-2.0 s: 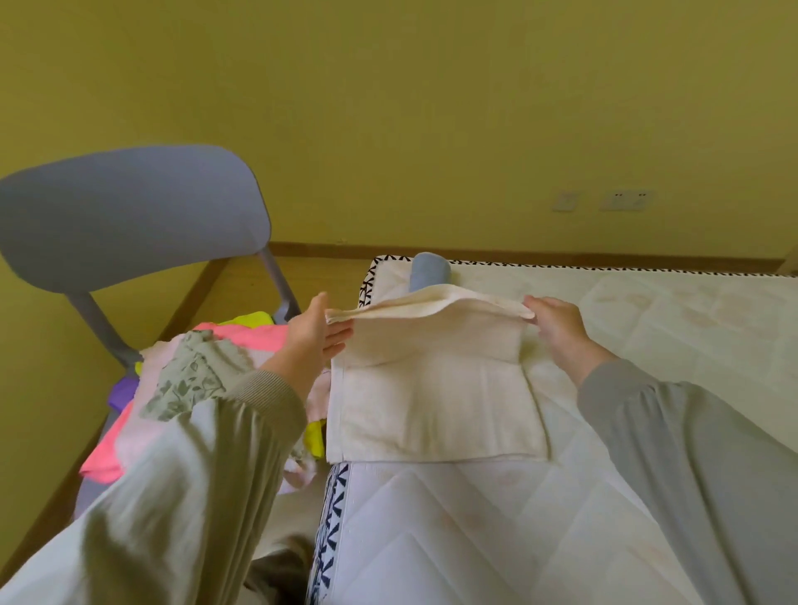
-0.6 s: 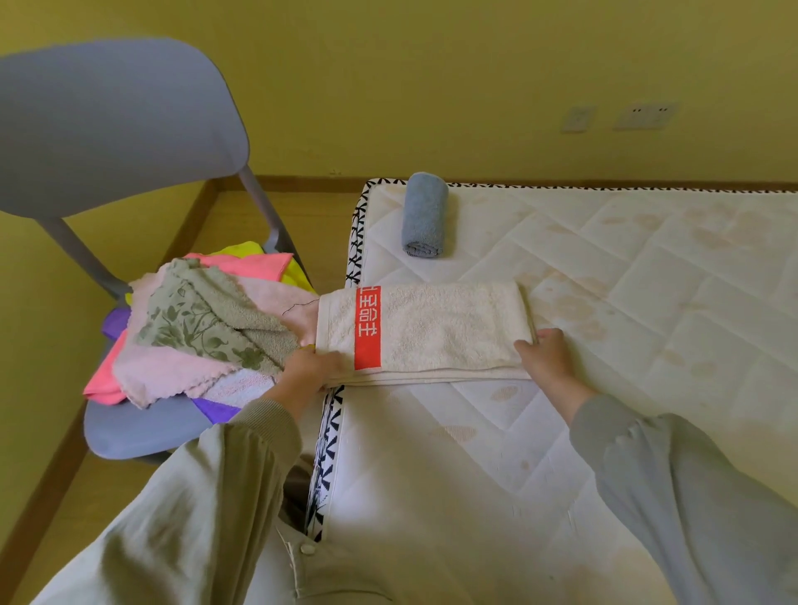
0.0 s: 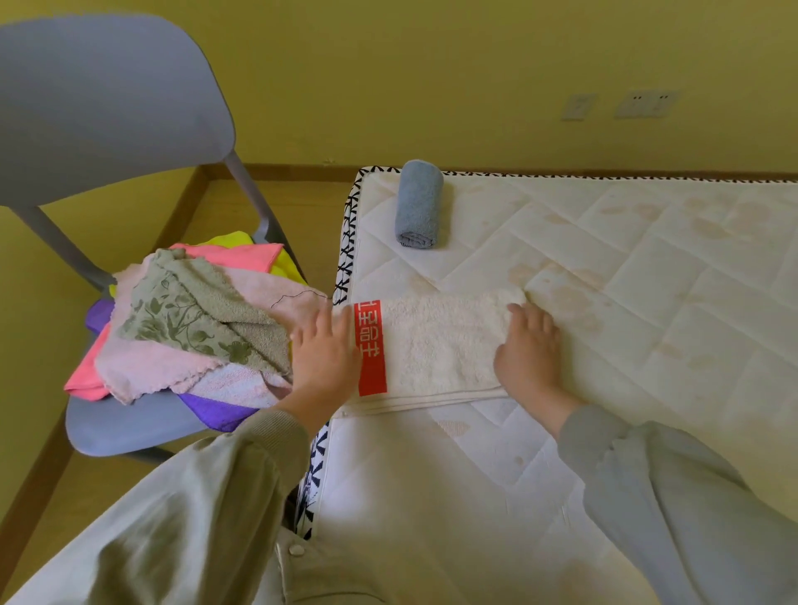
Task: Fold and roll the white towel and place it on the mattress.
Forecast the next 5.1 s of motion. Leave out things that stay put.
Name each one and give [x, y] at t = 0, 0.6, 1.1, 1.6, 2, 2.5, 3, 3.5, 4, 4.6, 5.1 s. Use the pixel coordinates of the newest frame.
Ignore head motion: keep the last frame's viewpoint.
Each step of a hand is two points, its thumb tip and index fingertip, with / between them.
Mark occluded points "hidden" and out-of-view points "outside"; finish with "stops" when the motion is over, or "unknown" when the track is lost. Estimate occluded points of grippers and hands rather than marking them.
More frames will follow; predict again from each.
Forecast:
white towel with red stripe: [430, 349] [430, 349] [430, 349] [430, 349] [430, 349] [430, 349] [432, 347] [411, 356] [332, 337] [161, 383] [154, 422]
left hand: [351, 339]/[343, 301] [396, 343]/[387, 307] [393, 346]/[376, 309] [365, 334]/[349, 300] [408, 346]/[399, 309] [387, 353]/[379, 317] [382, 358]/[384, 324] [382, 339]/[382, 310] [319, 207]/[326, 174] [124, 101]/[59, 151] [72, 88]/[37, 155]
right hand: [509, 343]/[513, 304] [521, 314]/[537, 291] [453, 333]/[460, 303] [420, 328]/[426, 297] [419, 327]/[425, 297] [480, 323]/[495, 294] [511, 317]/[538, 327] [449, 279]/[444, 273] [339, 208]/[339, 202] [380, 201]/[381, 183] [365, 210]/[375, 184]

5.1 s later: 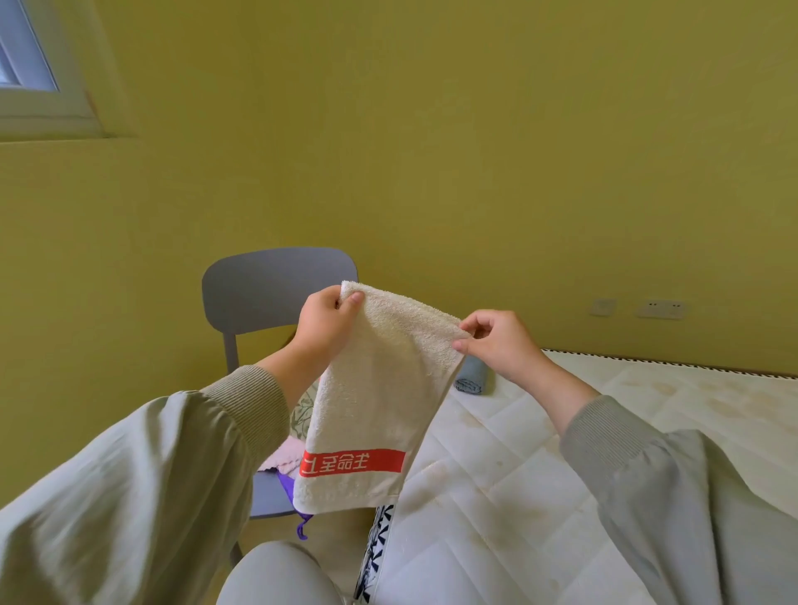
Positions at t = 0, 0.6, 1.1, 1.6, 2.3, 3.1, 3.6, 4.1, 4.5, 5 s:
white towel with red stripe: [377, 399] [374, 406] [380, 412] [417, 400] [462, 519] [462, 519] [462, 518] [460, 514] [463, 523] [464, 534]
left hand: [356, 291]/[343, 310] [350, 307]/[330, 321] [351, 318]/[330, 332] [382, 337]/[382, 337] [431, 415]/[420, 392] [409, 441]/[405, 431] [419, 432]/[416, 429] [410, 417]/[416, 425] [421, 451]/[419, 432] [417, 464]/[417, 441]
right hand: [450, 345]/[456, 333] [447, 353]/[461, 353] [455, 343]/[463, 342] [475, 315]/[475, 322] [509, 403]/[510, 390] [473, 449]/[484, 424] [486, 444]/[485, 439] [489, 432]/[481, 434] [479, 455]/[478, 442] [482, 467]/[480, 449]

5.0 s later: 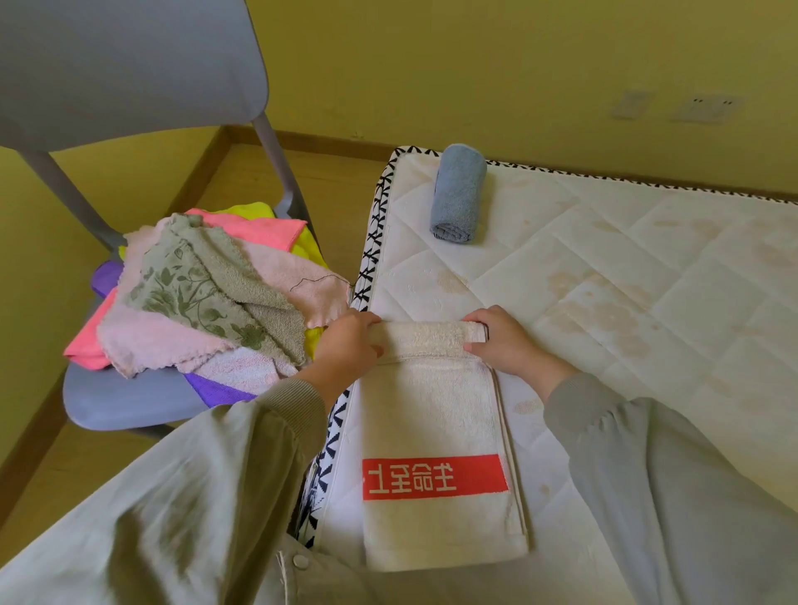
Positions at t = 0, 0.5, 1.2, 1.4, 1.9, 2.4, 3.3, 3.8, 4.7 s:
white towel with red stripe: [436, 430] [431, 396] [431, 413] [430, 412] [429, 407] [426, 414] [423, 365] [412, 392] [415, 421]
left hand: [378, 347]/[377, 315] [370, 313]/[376, 305] [372, 384]/[366, 372] [375, 368]/[369, 365] [376, 368]/[366, 345] [360, 405]/[370, 385] [379, 346]/[376, 322] [367, 410]/[369, 384] [373, 429]/[390, 383]
right hand: [464, 346]/[462, 320] [471, 328]/[473, 313] [486, 384]/[473, 363] [467, 357]/[472, 368] [462, 363]/[461, 340] [472, 410]/[467, 389] [455, 349]/[458, 324] [440, 427]/[455, 404] [456, 441]/[447, 405]

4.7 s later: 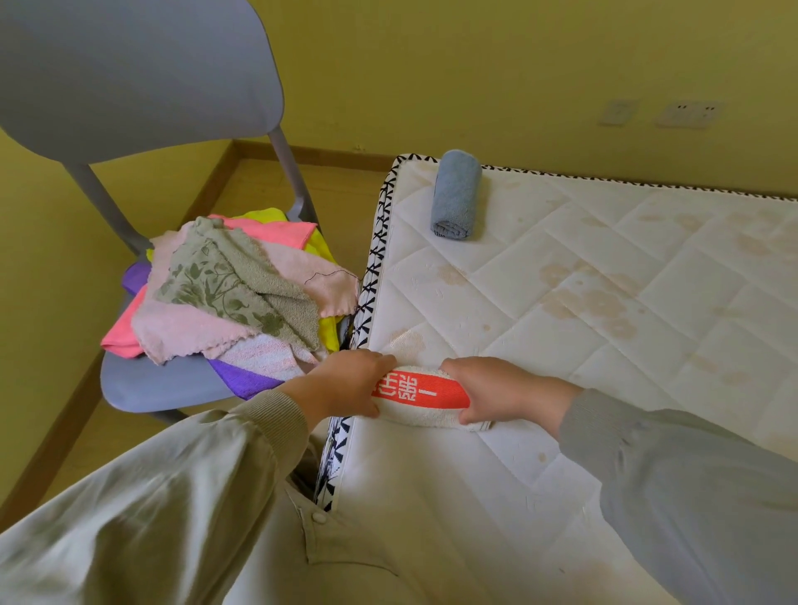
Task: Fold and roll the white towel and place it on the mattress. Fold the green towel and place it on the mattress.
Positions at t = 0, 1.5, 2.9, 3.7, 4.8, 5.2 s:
white towel with red stripe: [421, 394] [520, 141] [495, 210] [505, 201] stops
green floral towel: [234, 284] [234, 284] [234, 284] [234, 284] [243, 288] [299, 284]
left hand: [383, 406]/[397, 365] [422, 268]/[396, 243] [424, 268]/[403, 239] [344, 270]/[349, 237] [196, 160]/[200, 182] [149, 114]/[159, 92]
right hand: [460, 415]/[450, 383] [533, 179]/[528, 177] [481, 200]/[488, 179] [400, 222]/[407, 203] [240, 123]/[232, 149] [155, 12]/outside

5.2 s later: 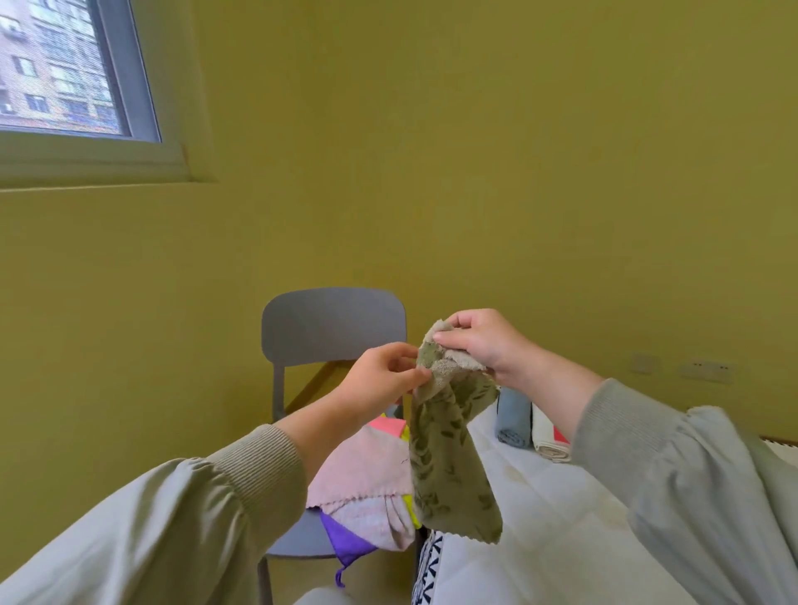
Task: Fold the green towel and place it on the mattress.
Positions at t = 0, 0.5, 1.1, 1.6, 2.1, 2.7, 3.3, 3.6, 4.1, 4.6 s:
green floral towel: [449, 437] [439, 426] [397, 440] [428, 381] [443, 412] [509, 524] [509, 496] [513, 521] [511, 523] [508, 532]
left hand: [430, 368]/[431, 362] [434, 370]/[430, 350] [414, 359]/[388, 368] [349, 331]/[332, 349] [352, 329]/[364, 340] [432, 409]/[428, 426] [443, 424]/[450, 426] [443, 476]/[446, 477] [443, 533]/[445, 525] [438, 553]/[445, 550]
right hand: [433, 341]/[435, 341] [437, 328]/[425, 330] [513, 334]/[494, 342] [515, 310]/[521, 310] [528, 316]/[519, 329] [594, 430]/[609, 424] [572, 419]/[567, 432] [579, 475]/[577, 487] [602, 556]/[592, 542] [599, 565]/[588, 561]

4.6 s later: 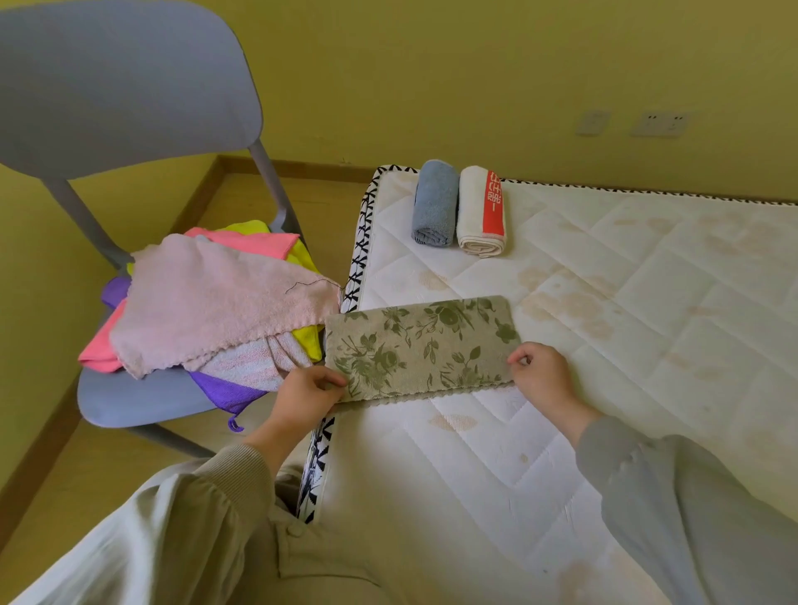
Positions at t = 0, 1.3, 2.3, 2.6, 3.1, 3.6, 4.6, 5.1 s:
green floral towel: [421, 349] [426, 349] [419, 351] [399, 349] [405, 352] [406, 358] [415, 358] [414, 354]
left hand: [338, 388]/[346, 384] [390, 354]/[380, 317] [354, 359]/[365, 348] [341, 361]/[354, 354] [378, 350]/[360, 361] [374, 367]/[368, 379] [390, 379]/[385, 395] [382, 343]/[376, 323]
right hand: [517, 363]/[506, 362] [482, 319]/[512, 306] [429, 306]/[432, 309] [372, 343]/[385, 334] [432, 338]/[429, 345] [383, 307]/[383, 297] [389, 307]/[385, 313] [434, 288]/[426, 276]

